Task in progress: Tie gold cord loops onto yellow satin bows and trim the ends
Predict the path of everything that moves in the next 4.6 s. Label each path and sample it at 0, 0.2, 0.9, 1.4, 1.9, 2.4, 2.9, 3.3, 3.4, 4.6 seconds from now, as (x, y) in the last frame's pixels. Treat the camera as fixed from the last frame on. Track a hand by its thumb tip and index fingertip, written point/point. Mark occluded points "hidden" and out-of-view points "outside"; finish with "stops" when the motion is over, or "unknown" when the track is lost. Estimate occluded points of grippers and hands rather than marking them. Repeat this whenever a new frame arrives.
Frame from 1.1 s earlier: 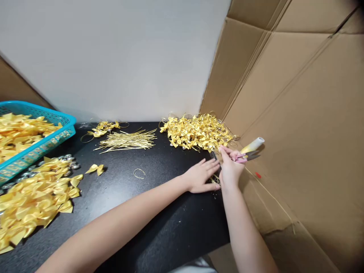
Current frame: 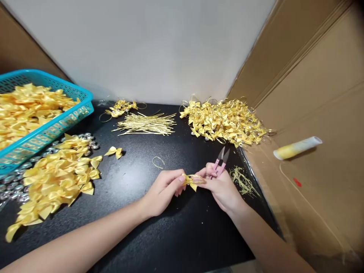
pink thread snips: (220, 162) (221, 163) (225, 172) (226, 169) (232, 164) (198, 180) (200, 180) (225, 156) (245, 156) (265, 174)
yellow satin bow with bell and cord loop: (192, 181) (190, 180) (187, 187) (190, 186) (192, 182) (186, 176) stops
left hand: (186, 175)/(181, 193) (186, 178)/(184, 191) (193, 191)/(191, 179) (190, 191)/(190, 183) (189, 187)/(195, 180) (184, 181)/(185, 179) (184, 181)/(185, 181) (187, 179)/(186, 177) (186, 178)/(186, 174) (184, 172)/(183, 172)
right hand: (192, 182)/(214, 178) (193, 179)/(214, 179) (194, 183)/(217, 185) (194, 183)/(217, 183) (212, 168)/(218, 180) (197, 185)/(201, 189) (198, 183)/(205, 190) (226, 160)/(223, 165) (239, 158)/(239, 160) (193, 174)/(191, 177)

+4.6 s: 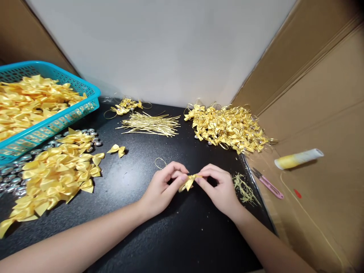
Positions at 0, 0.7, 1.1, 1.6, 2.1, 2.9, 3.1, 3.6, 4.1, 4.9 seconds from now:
yellow satin bow with bell and cord loop: (189, 180) (191, 182) (191, 181) (192, 181) (193, 182) (195, 182) (195, 182) (196, 184) (196, 187) (195, 190)
left hand: (188, 176)/(187, 176) (188, 180)/(185, 180) (188, 179)/(186, 178) (188, 177)/(186, 178) (186, 180)/(186, 180) (190, 189)/(191, 187) (189, 188)/(189, 193) (188, 181)/(191, 180) (195, 186)/(191, 183) (195, 190)/(193, 184)
right hand: (197, 178)/(194, 181) (198, 179)/(197, 180) (197, 178)/(198, 178) (200, 177)/(198, 177) (203, 183)/(198, 180) (200, 187)/(200, 186) (200, 183)/(199, 186) (201, 187)/(203, 190) (200, 188)/(203, 196) (204, 189)/(202, 202)

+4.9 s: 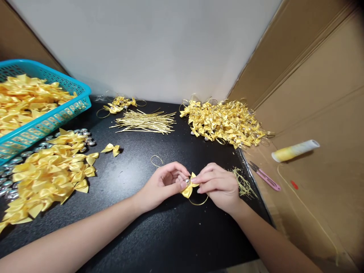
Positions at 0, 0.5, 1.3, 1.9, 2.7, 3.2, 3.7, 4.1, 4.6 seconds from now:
yellow satin bow with bell and cord loop: (191, 185) (190, 185) (191, 192) (192, 195) (198, 196) (213, 191) (218, 150) (260, 131) (256, 127)
left hand: (190, 185)/(188, 180) (190, 186)/(188, 181) (188, 186)/(186, 189) (194, 189)/(185, 200) (188, 182)/(186, 184) (189, 182)/(187, 186) stops
right hand: (199, 184)/(198, 197) (199, 184)/(199, 198) (196, 191)/(204, 195) (198, 189)/(203, 203) (202, 191)/(212, 199) (212, 185)/(221, 182) (222, 154)/(227, 153) (262, 126)/(263, 127) (258, 127)/(260, 126)

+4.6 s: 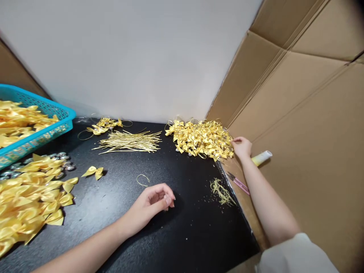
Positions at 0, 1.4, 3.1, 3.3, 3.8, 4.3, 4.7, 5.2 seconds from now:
short piece of gold cord: (143, 180) (145, 180) (148, 182) (165, 176) (165, 175) (156, 181) (157, 185) (145, 202)
left hand: (175, 198)/(172, 204) (144, 181)/(146, 174) unknown
right hand: (232, 142)/(234, 141) (151, 176)/(149, 174) (172, 185)/(168, 175) (172, 185)/(168, 174) (172, 185)/(168, 174) (171, 186)/(168, 175) (177, 183)/(173, 173) (149, 204)/(150, 200)

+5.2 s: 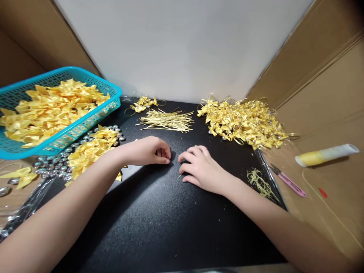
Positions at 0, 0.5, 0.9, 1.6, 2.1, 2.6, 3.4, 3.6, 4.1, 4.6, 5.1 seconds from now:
short piece of gold cord: (179, 176) (189, 171) (197, 167) (198, 168) (200, 165) (199, 168) (196, 162) (199, 150) (208, 157) (204, 154) (202, 156)
left hand: (169, 162)/(169, 162) (195, 172)/(197, 168) (200, 170)/(197, 175) (200, 171)/(196, 176) (201, 173)/(196, 178) (200, 172)/(196, 177) (192, 151)/(192, 158) (193, 152)/(193, 156) (197, 170)/(195, 173) (194, 165)/(197, 155) (198, 150)/(200, 152)
right hand: (183, 178)/(184, 175) (193, 164)/(194, 168) (199, 163)/(197, 157) (214, 153)/(211, 146) (199, 167)/(198, 162) (202, 164)/(202, 167) (201, 168)/(201, 172) (209, 158)/(209, 164) (224, 146)/(223, 152) (213, 154)/(213, 158) (208, 160)/(206, 164)

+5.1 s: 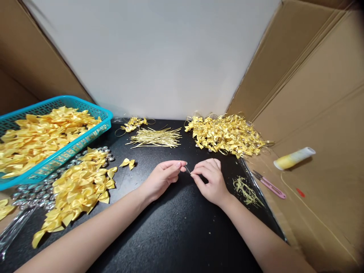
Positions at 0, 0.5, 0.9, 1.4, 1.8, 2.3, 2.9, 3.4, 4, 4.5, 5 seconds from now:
short piece of gold cord: (188, 170) (187, 171) (185, 171) (183, 172) (187, 175) hidden hidden hidden hidden (187, 176) (186, 178)
left hand: (183, 164)/(187, 166) (190, 178)/(193, 177) (190, 181)/(194, 182) (183, 169)/(185, 175) (185, 167)/(187, 167) (189, 179)/(193, 179) (190, 183)/(191, 187) (188, 178)/(186, 184) (186, 175)/(185, 183) (185, 173)/(184, 181) (185, 172)/(186, 180)
right hand: (194, 172)/(193, 177) (192, 175)/(191, 179) (190, 177)/(190, 181) (193, 173)/(193, 177) (192, 177)/(191, 181) (191, 177)/(191, 180) (189, 178)/(189, 181) (188, 180)/(189, 179) (186, 180)/(189, 184) (191, 177)/(192, 179) (188, 176)/(188, 176)

